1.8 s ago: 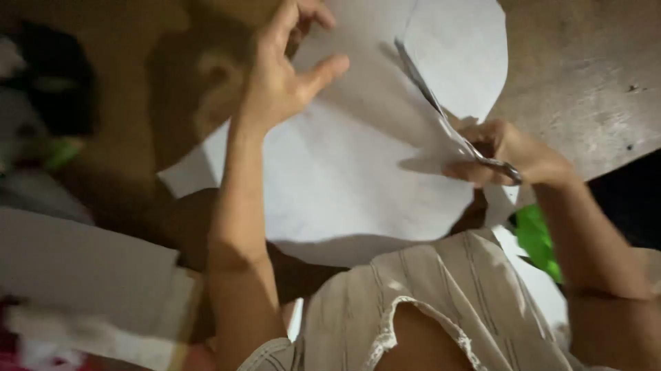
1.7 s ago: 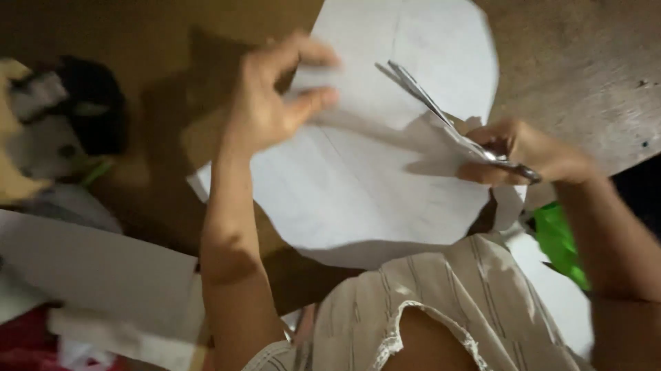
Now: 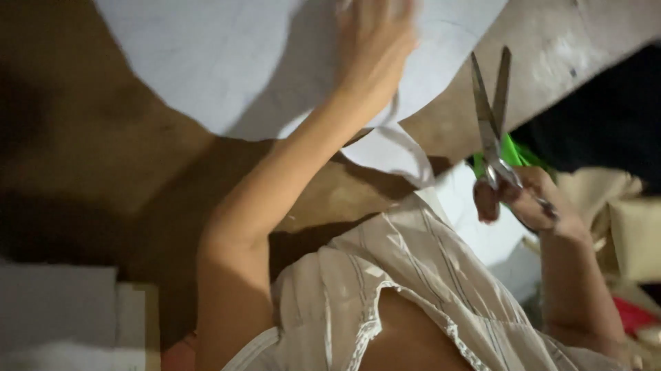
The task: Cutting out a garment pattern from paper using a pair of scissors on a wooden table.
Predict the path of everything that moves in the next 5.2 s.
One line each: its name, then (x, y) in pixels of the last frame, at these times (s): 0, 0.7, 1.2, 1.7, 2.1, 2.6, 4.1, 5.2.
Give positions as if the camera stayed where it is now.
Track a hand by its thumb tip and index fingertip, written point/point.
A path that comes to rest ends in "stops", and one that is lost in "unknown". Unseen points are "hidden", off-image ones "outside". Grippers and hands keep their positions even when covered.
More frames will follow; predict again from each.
metal scissors: (492, 149) (472, 194) (430, 174) (428, 170) (426, 169) (427, 166) (434, 155) (429, 169)
rounded white pattern piece: hidden (287, 80) (292, 88) (292, 88) (292, 88) (292, 88) (290, 84) (302, 96)
right hand: (516, 194)/(489, 213) (495, 230)/(480, 243) (431, 205)/(446, 213) (423, 203)/(449, 208) (421, 202)/(445, 209) (424, 206)/(446, 212) (440, 193)/(463, 194) (438, 208)/(468, 201)

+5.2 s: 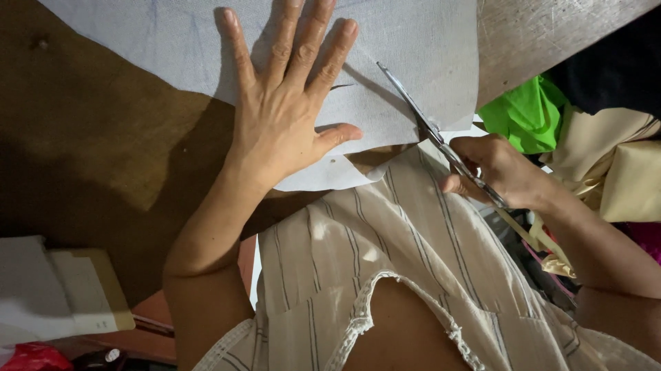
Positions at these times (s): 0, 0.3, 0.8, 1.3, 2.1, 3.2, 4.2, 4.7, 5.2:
metal scissors: (437, 137) (442, 137) (441, 131) (439, 122) (441, 117) (452, 99) (454, 91) (455, 90) (492, 86)
rounded white pattern piece: (284, 46) (279, 62) stops
left hand: (368, 133)/(357, 20) (366, 135)/(357, 20) (365, 134)/(354, 21) (367, 135)/(341, 13) (359, 140)/(338, 16) (364, 148)/(314, 23) (363, 150)/(313, 25) (362, 152)/(317, 26) (366, 149)/(331, 11)
right hand: (442, 186)/(476, 179) (452, 188)/(468, 186) (452, 178)/(471, 173) (456, 171)/(475, 163) (463, 167)/(473, 160) (472, 141)/(508, 140) (488, 137)/(525, 111) (488, 135)/(529, 111) (544, 130)/(555, 114)

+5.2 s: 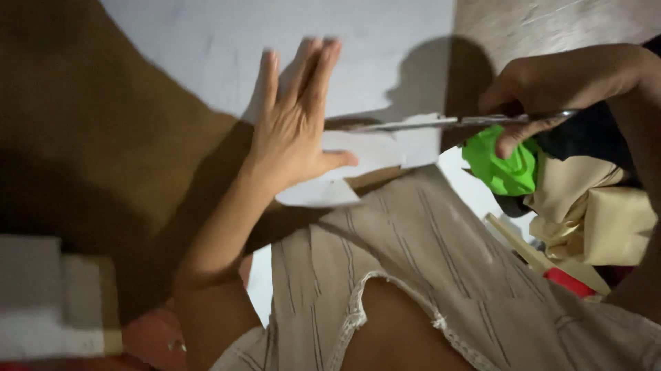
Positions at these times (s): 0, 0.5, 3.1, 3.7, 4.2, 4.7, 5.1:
metal scissors: (460, 122) outside (638, 49) hidden hidden (560, 68) (514, 178)
rounded white pattern piece: (294, 52) (294, 52) outside outside outside outside hidden
large white sheet with blue pattern lines: hidden hidden hidden (314, 34) (343, 32) outside (309, 45)
left hand: (357, 167)/(332, 54) (345, 150)/(338, 153) outside (290, 1)/outside outside outside (402, 78)/(376, 7)
right hand: (500, 152)/(509, 142) (522, 35)/(539, 20) outside (551, 113)/(544, 109) unknown

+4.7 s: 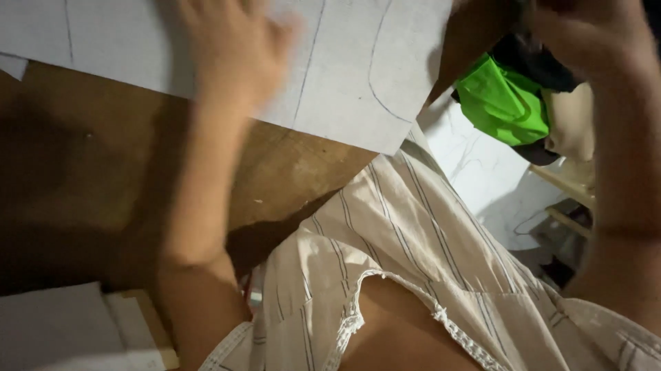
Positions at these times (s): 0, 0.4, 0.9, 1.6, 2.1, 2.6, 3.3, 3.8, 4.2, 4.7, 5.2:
metal scissors: (527, 21) (489, 159) (441, 156) (435, 149) (437, 149) (434, 151) (414, 152) (439, 149) (473, 141) (478, 141) (456, 138)
large white sheet with blue pattern lines: (248, 41) (266, 82) (268, 93) (268, 93) (268, 93) (268, 93) (283, 87) (263, 92) stops
left hand: (295, 12)/outside (352, 91)/(310, 32) (361, 132)/(316, 49) (364, 134)/(320, 51) (365, 132)/(317, 46) (365, 130)/(318, 45) (366, 129)/(323, 44) (381, 125)/(340, 46) (390, 128)/(373, 54) stops
right hand: (536, 8)/(557, 16) (515, 203)/(513, 204) (464, 195)/(478, 188) (465, 197)/(494, 176) (465, 198)/(486, 174) (459, 194)/(487, 184) (434, 189)/(461, 183) (459, 186)/(466, 191) (492, 176)/(499, 174) (490, 181)/(511, 173) (459, 178)/(489, 181)

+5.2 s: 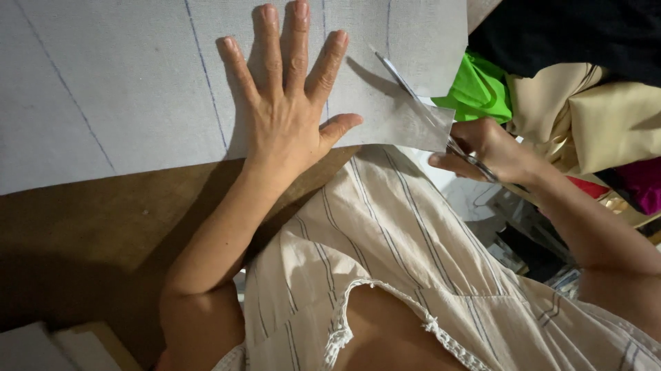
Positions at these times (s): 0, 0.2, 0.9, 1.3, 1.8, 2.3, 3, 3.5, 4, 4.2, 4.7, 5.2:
metal scissors: (436, 124) (424, 113) (426, 121) (423, 123) (422, 118) (415, 109) (409, 100) (403, 81) (400, 85) (399, 83) (402, 67) (393, 114)
large white sheet with blue pattern lines: (217, 72) (217, 72) (214, 84) (211, 79) (215, 81) (220, 75) (222, 69) (228, 70) (226, 70) (226, 70) (226, 70) (227, 92)
left hand: (367, 120)/(344, 32) (369, 120)/(345, 32) (378, 126)/(350, 58) (373, 108)/outside (376, 108)/outside (379, 107)/outside (384, 105)/outside (390, 103)/outside (392, 106)/outside (390, 106)/outside (390, 107)/outside (366, 89)/(339, 5)
right hand: (435, 162)/(463, 163) (427, 161)/(451, 168) (423, 168)/(425, 169) (414, 170)/(414, 159) (416, 166)/(421, 171) (399, 164)/(398, 152) (404, 158)/(402, 140) (392, 137)/(390, 113) (391, 142)/(387, 115) (395, 143)/(390, 113) (402, 129)/(396, 96) (395, 173)/(403, 175)

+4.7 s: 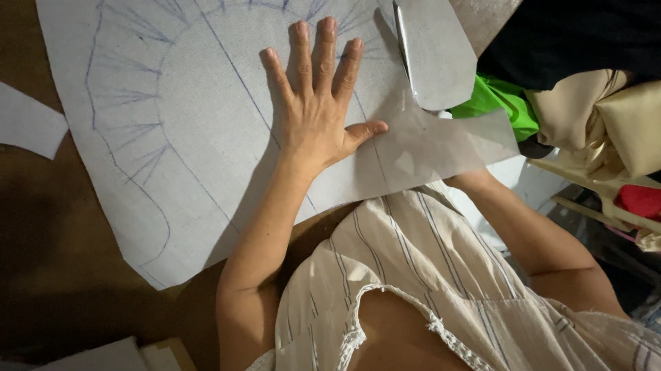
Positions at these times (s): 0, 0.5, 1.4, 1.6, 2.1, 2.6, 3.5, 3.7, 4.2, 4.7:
metal scissors: (413, 91) (414, 133) (419, 113) (417, 114) (412, 101) (414, 95) (426, 79) (429, 69) (426, 67) (413, 64)
large white sheet with blue pattern lines: (258, 108) (261, 123) stops
left hand: (394, 126)/(359, 39) (378, 112)/(348, 48) (384, 116)/(344, 34) (383, 115)/(343, 34) (383, 114)/(345, 33) (382, 113)/(344, 33) (378, 118)/(331, 28) (381, 115)/(329, 29) stops
right hand: (417, 146)/(411, 117) (420, 188)/(427, 190) (418, 156)/(440, 167) (414, 161)/(439, 167) (408, 139)/(437, 152) (411, 137)/(427, 152) (440, 128)/(449, 130) (440, 114)/(440, 111) (435, 117)/(445, 115) (419, 107)/(436, 111)

